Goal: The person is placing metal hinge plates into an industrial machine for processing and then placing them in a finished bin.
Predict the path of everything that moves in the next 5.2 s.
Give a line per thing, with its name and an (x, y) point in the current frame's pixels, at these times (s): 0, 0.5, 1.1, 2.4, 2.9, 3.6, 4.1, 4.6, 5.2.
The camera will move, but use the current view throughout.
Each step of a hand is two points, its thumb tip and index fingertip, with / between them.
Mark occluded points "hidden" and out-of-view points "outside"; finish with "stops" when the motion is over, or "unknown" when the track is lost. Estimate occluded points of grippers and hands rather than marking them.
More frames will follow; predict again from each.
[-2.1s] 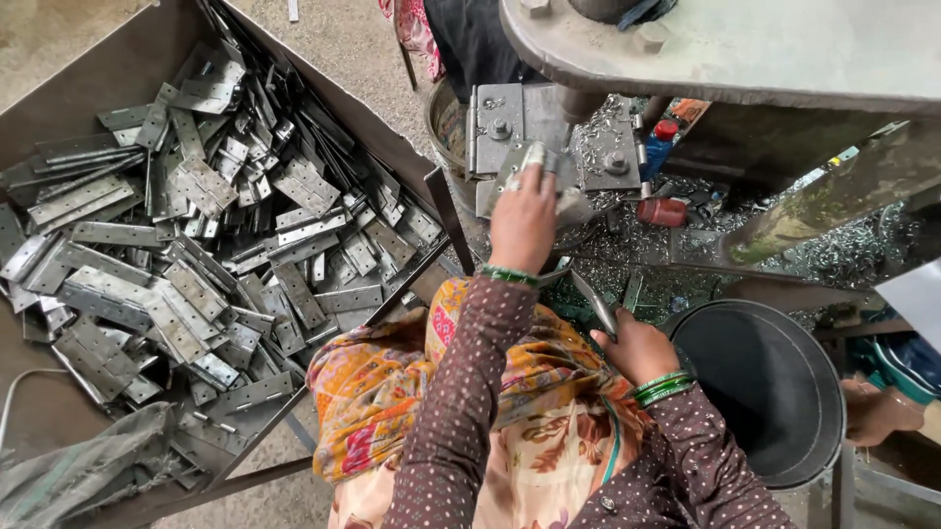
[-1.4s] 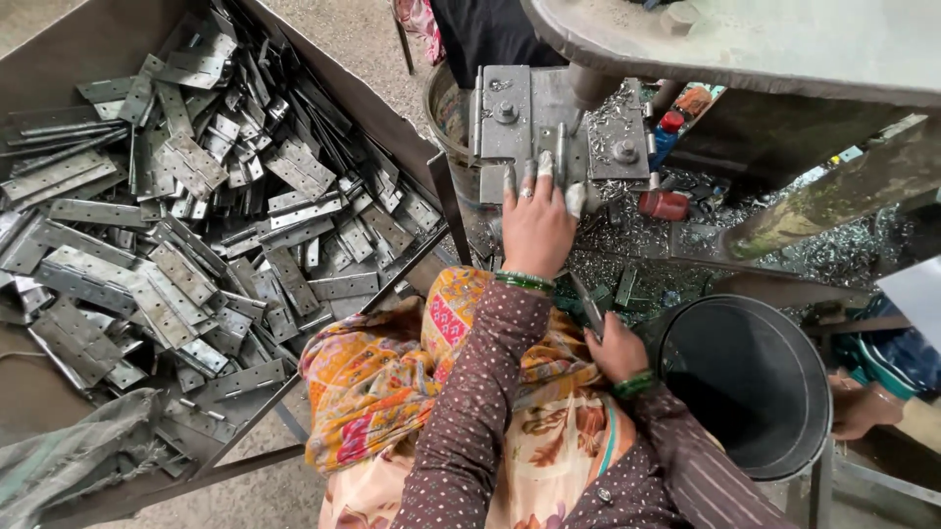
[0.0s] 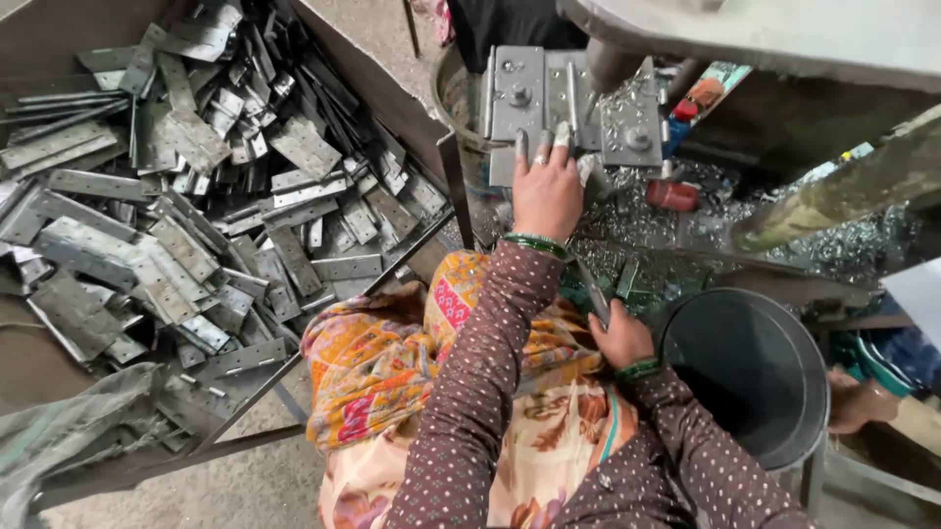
steel hinge: (570, 101) (566, 86) (557, 85) (557, 85) (557, 85) (557, 85) hidden hidden hidden
steel hinge: hidden hidden hidden (352, 227) (556, 182) (565, 155) (562, 137) (564, 110) (562, 97)
left hand: (569, 168)/(565, 164) (560, 149)/(558, 147) (331, 257)/(308, 234) (335, 244)/(296, 230) (555, 225)/(545, 200) (565, 208)/(557, 192) (558, 191)/(552, 182) (561, 169)/(560, 170) (553, 149)/(552, 154)
right hand: (591, 310)/(612, 308) (583, 319)/(604, 313) (579, 311)/(605, 309) (581, 308)/(604, 306) (589, 317)/(618, 316) (585, 324)/(606, 320) (581, 327)/(601, 322) (581, 319)/(600, 317) (577, 330)/(598, 325)

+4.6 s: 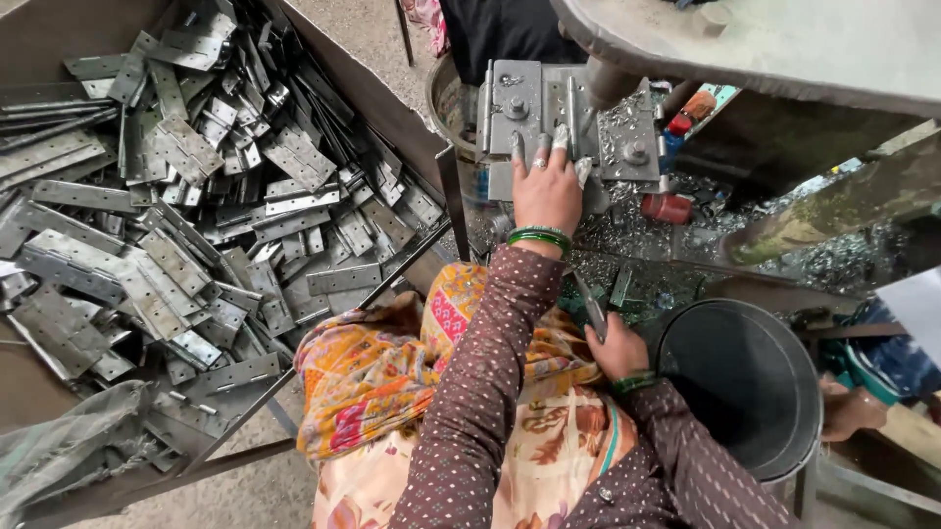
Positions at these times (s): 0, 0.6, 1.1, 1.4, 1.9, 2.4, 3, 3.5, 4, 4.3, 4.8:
steel hinge: hidden hidden (571, 167) (595, 210) (559, 160) (574, 157) (568, 139) (568, 122) (574, 130) (567, 112) (560, 123)
left hand: (568, 176)/(566, 176) (560, 156)/(558, 161) (575, 224)/(564, 218) (571, 232)/(573, 215) (551, 192)/(539, 162) (572, 204)/(563, 180) (563, 190)/(558, 175) (567, 181)/(564, 179) (566, 199)/(563, 197) (560, 182)/(560, 181) (541, 225)/(542, 214)

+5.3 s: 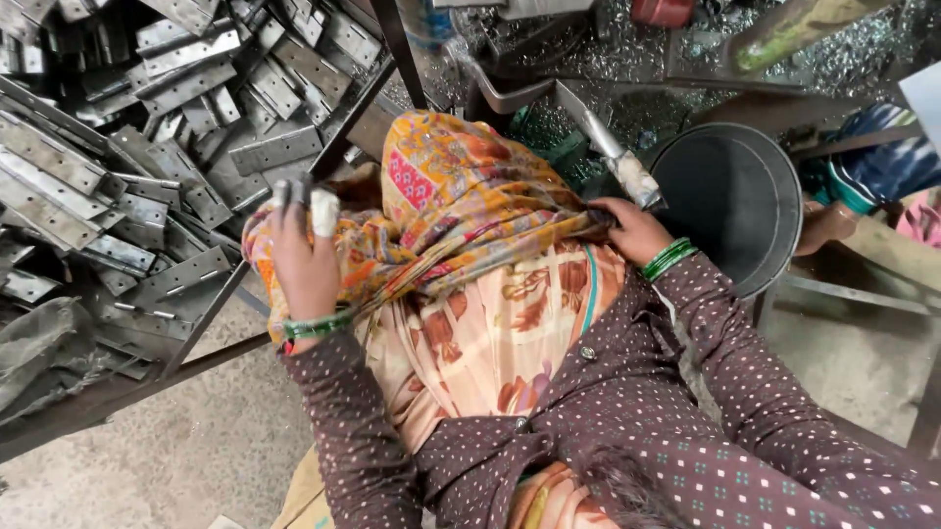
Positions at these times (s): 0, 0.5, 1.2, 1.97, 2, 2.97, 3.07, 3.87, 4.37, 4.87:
orange patterned cloth: (441, 213) (451, 222) (502, 232) (420, 267) (415, 266) (422, 299) (429, 282) (452, 277) stops
left hand: (324, 213)/(299, 194) (333, 311)/(339, 270) (229, 306)/(226, 281) (212, 383)/(199, 360) (191, 373)/(184, 348) unknown
right hand: (612, 223)/(598, 197) (671, 265)/(684, 242) (867, 232)/(855, 194) (563, 285)/(533, 253) (533, 292)/(501, 259) (551, 412)/(465, 390) (587, 382)/(515, 329) (709, 301)/(695, 298) (670, 300)/(661, 304) (680, 284)/(677, 278)

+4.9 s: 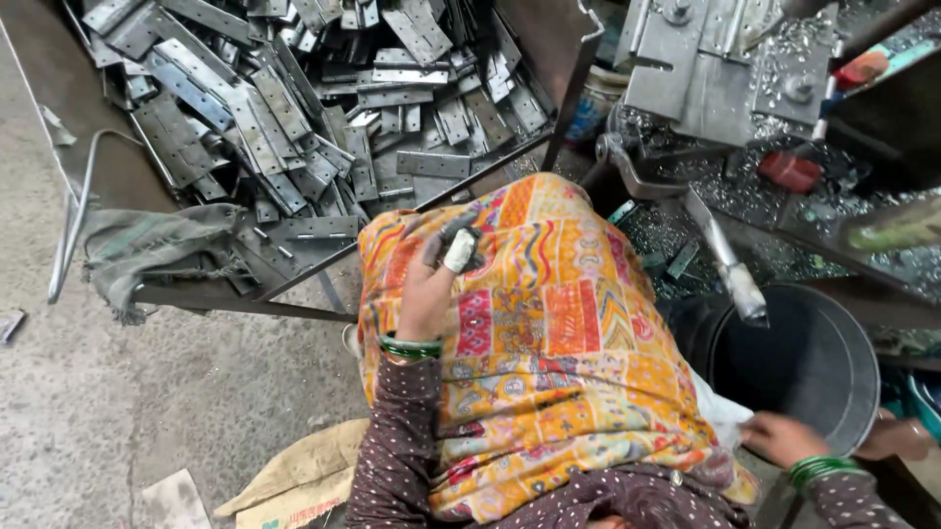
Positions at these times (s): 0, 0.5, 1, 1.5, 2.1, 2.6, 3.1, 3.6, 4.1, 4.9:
metal machine lever handle: (720, 248) (694, 217) (685, 215) (686, 215) (686, 218) (688, 216) (696, 219) (717, 248) (693, 255) (673, 262)
steel hinge: hidden (444, 169) (441, 168) (451, 160) (453, 167) (451, 166) (445, 161) (674, 81) (729, 88) (730, 89)
left hand: (461, 246)/(465, 222) (427, 177)/(430, 156) (425, 163)/(427, 147) (442, 182)/(433, 167) (441, 191)/(434, 173) (445, 189)/(426, 165) (430, 165)/(417, 151) (643, 119)/(632, 87) (716, 140)/(702, 125) (714, 147)/(704, 132)
right hand: (741, 434)/(737, 427) (675, 260)/(698, 228) (672, 258)/(691, 228) (671, 256)/(690, 226) (668, 260)/(689, 227) (670, 260)/(686, 228) (671, 266)/(693, 230) (682, 286)/(724, 237) (674, 288)/(709, 266) (659, 282)/(679, 285)

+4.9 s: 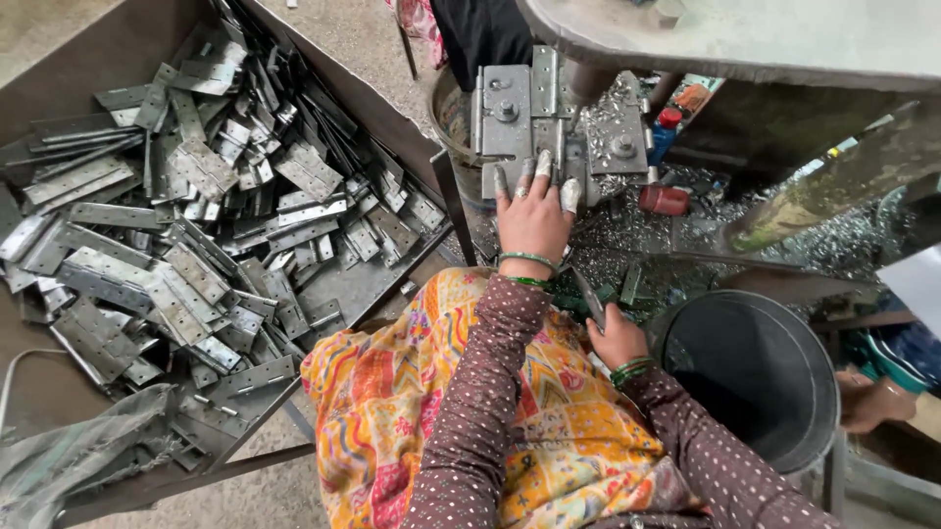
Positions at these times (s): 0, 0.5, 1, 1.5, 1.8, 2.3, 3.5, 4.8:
steel hinge: (560, 157) (558, 139) (554, 138) (560, 120) (561, 112) (560, 93) hidden hidden
steel hinge: hidden hidden hidden hidden hidden hidden (525, 160) (553, 137)
left hand: (568, 205)/(556, 195) (557, 182)/(552, 173) (555, 184)/(550, 175) (560, 178)/(557, 174) (561, 178)/(556, 168) (555, 155)/(551, 155) (553, 190)/(550, 164) (553, 188)/(549, 180)

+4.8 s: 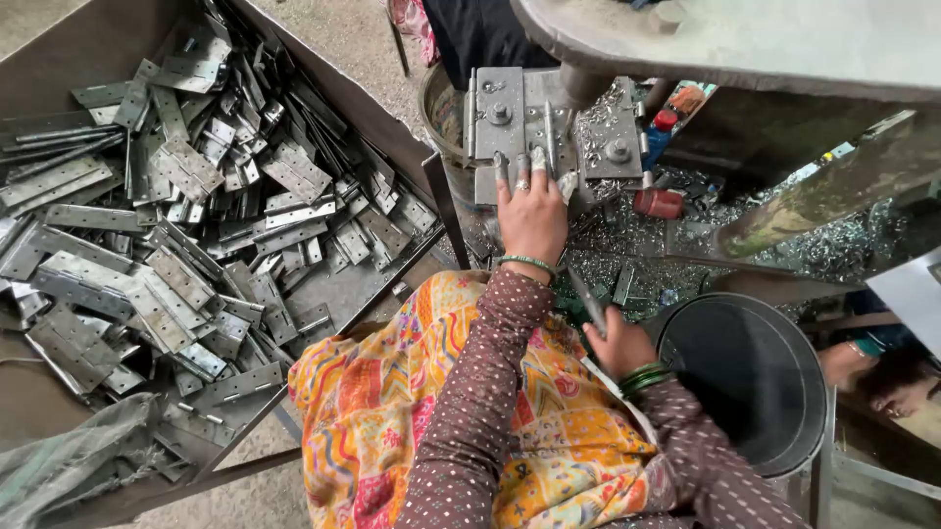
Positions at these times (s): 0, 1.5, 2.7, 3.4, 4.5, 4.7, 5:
steel hinge: (548, 140) (544, 97) (544, 97) (544, 97) (544, 97) (544, 97) (541, 72)
steel hinge: hidden hidden (151, 326) (214, 316) (552, 169) (553, 166) (544, 144)
left hand: (549, 192)/(545, 185) (530, 196)/(526, 191) (165, 359)/(160, 366) (196, 337)/(197, 354) (562, 218)/(547, 202) (558, 224)/(545, 210) (550, 198)/(544, 190)

